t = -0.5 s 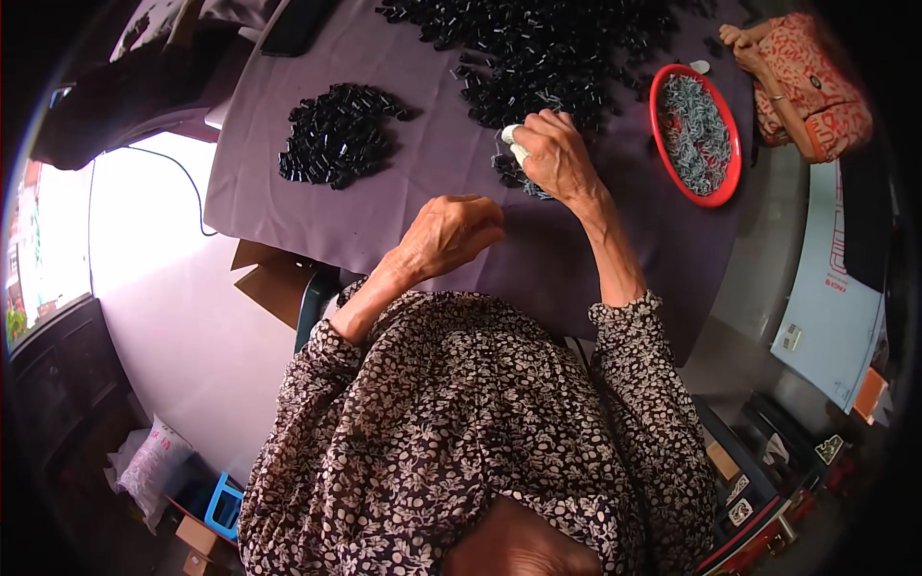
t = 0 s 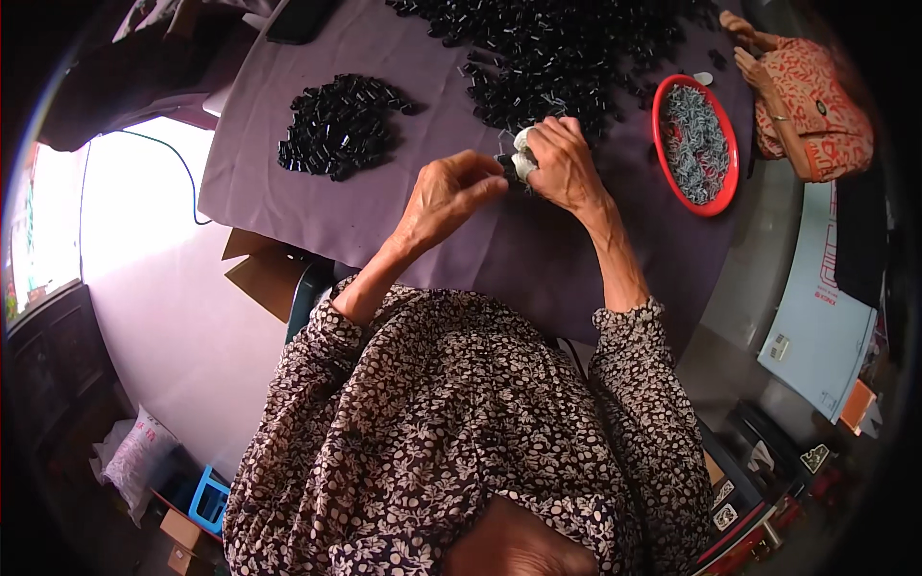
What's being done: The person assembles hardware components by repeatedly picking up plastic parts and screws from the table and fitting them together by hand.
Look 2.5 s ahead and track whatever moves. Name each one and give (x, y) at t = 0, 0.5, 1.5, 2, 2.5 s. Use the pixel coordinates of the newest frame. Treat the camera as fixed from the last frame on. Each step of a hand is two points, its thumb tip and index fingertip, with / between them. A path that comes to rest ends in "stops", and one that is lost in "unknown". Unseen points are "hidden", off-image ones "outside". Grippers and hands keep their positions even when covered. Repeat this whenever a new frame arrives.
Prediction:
small black plastic part: hidden (500, 194) (472, 156) (493, 138) (517, 127)
left hand: (501, 183)/(495, 175) (494, 188)/(497, 189) (467, 159)/(474, 151) (491, 143)/(497, 137) (515, 133)/(518, 125)
right hand: (528, 154)/(528, 147) (511, 200)/(514, 185) (519, 140)/(510, 140) (534, 144)/(537, 138) (541, 137)/(537, 121)

